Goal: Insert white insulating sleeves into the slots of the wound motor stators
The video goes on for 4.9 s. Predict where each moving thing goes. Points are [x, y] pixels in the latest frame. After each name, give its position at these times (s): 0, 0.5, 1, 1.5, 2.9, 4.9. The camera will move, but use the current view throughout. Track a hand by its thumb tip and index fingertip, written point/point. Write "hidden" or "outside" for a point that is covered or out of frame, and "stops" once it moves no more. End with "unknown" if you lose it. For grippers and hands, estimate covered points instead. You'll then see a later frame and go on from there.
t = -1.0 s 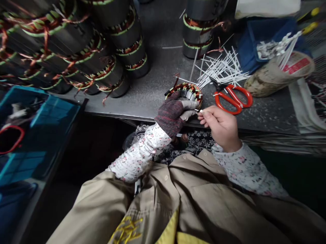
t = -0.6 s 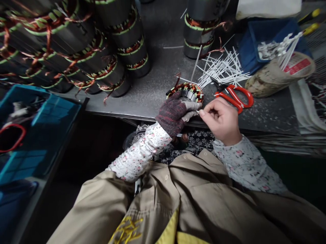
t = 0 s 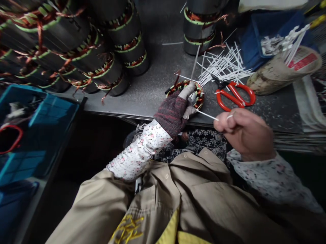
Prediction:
red-handled scissors: [232, 94] [228, 93] [223, 103] [222, 109] [236, 98] [237, 98]
wound motor stator: [185, 98] [186, 100] [181, 100] [180, 100] [158, 69] [158, 69]
wound motor stator: hidden outside outside outside hidden [193, 96]
thin white plastic strip: [208, 116] [195, 98] [195, 98] [195, 98] hidden hidden
left hand: [193, 105]/[195, 85] [199, 117]/[197, 93] [188, 121]/[181, 110] [189, 121]/[183, 109] unknown
right hand: [225, 111]/[230, 126] [223, 97]/[228, 97] [217, 101]/[217, 85] [218, 110]/[215, 97] [233, 107]/[231, 103] unknown

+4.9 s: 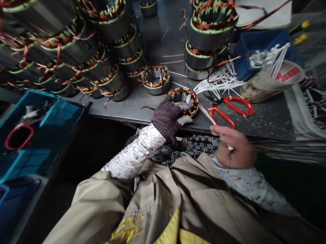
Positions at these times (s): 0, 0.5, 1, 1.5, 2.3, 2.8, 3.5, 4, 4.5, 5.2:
wound motor stator: [183, 104] [184, 104] [183, 104] [181, 105] [180, 104] [199, 102] [198, 106] [193, 105] [188, 104] [185, 104]
thin white plastic strip: hidden [201, 129] [198, 116] [197, 117] [198, 118] [196, 85] [207, 98] hidden hidden hidden
thin white plastic strip: hidden hidden hidden hidden hidden hidden hidden [284, 60] [268, 69] [198, 117]
left hand: [191, 117]/[189, 109] [192, 120]/[191, 98] [192, 114]/[196, 110] [192, 115]/[198, 111] [192, 115]/[190, 94] [196, 122]/[197, 95] [171, 115]/[182, 116] [189, 122]/[190, 116] [193, 120]/[193, 115] [194, 114]/[196, 100]

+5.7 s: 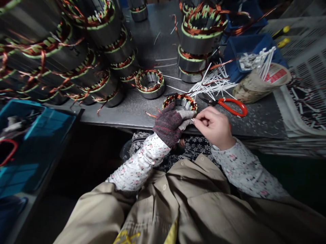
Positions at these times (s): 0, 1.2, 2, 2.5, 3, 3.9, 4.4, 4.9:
thin white plastic strip: [194, 120] [195, 73] stops
thin white plastic strip: hidden hidden [274, 57] [202, 132] [204, 129] [195, 121] [208, 121] [184, 100]
left hand: [192, 119]/[194, 114] [180, 123]/[185, 118] [192, 126]/[187, 122] [190, 126]/[189, 115] [192, 124]/[193, 102] [191, 120]/[195, 116] [193, 121]/[192, 116] [195, 129]/[188, 126]
right hand: [193, 119]/[196, 124] [198, 126]/[191, 123] [264, 67]/[263, 70] [217, 149]/[212, 151] [220, 142]/[213, 146] [197, 122]/[196, 129] [215, 124]/[208, 133] [210, 100]/[205, 113]

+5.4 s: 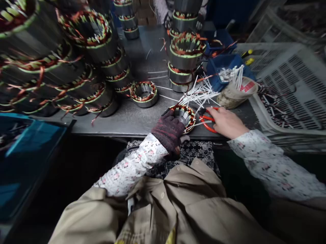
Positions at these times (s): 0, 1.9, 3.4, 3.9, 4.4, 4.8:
wound motor stator: [181, 119] [141, 77] [144, 74] stops
wound motor stator: [186, 53] [186, 53] hidden [170, 118] stops
thin white plastic strip: hidden hidden hidden [243, 77] [242, 87] [187, 137]
left hand: [187, 139]/[179, 128] [152, 95]/[147, 85] unknown
right hand: [216, 122]/[207, 109] [208, 121]/[207, 116] [224, 111]/[222, 107] [239, 91]/[242, 89] [246, 116]/[232, 109] [201, 148]/[196, 153]

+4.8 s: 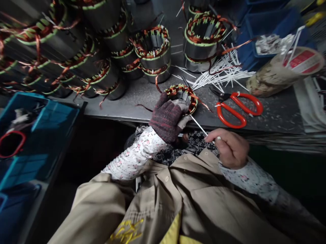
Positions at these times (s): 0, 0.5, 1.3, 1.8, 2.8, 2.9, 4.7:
wound motor stator: [181, 102] [179, 101] [179, 102] [185, 105] [195, 103] [194, 103] [185, 99]
thin white plastic strip: [200, 126] [193, 115] [204, 112] [195, 90] hidden hidden hidden
thin white plastic strip: hidden hidden hidden hidden [298, 39] [296, 38] [211, 111]
left hand: [191, 118]/[190, 109] [187, 112]/[190, 106] [190, 117]/[192, 98] [205, 123]/[192, 92] [186, 123]/[186, 119] [187, 121]/[188, 117] [195, 112]/[196, 106]
right hand: [215, 140]/[208, 145] [199, 114]/[193, 120] [210, 114]/[207, 124] [220, 81]/[209, 98] [283, 55]/[292, 58] [285, 53]/[291, 56] [217, 116]/[211, 126]

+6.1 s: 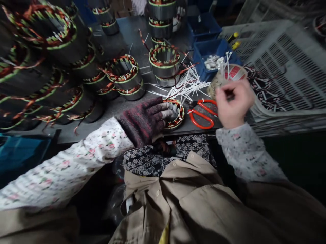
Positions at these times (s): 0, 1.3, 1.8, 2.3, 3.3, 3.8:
red-handled scissors: [201, 111] [201, 111] [201, 111] [201, 111] [203, 114] [204, 123]
wound motor stator: [170, 115] [162, 114] [163, 113] [162, 114] [167, 116] hidden
thin white plastic strip: [227, 68] [173, 127] [173, 126] [176, 128] [166, 121] [166, 121]
left hand: [164, 133]/[166, 126] [172, 127]/[167, 106] [174, 125]/[176, 120] [174, 126]/[169, 122] [176, 135]/[168, 124] unknown
right hand: [213, 91]/[213, 94] [178, 124]/[177, 129] [176, 124]/[179, 130] [195, 133]/[194, 145] [206, 116]/[199, 103] [193, 121]/[190, 111]

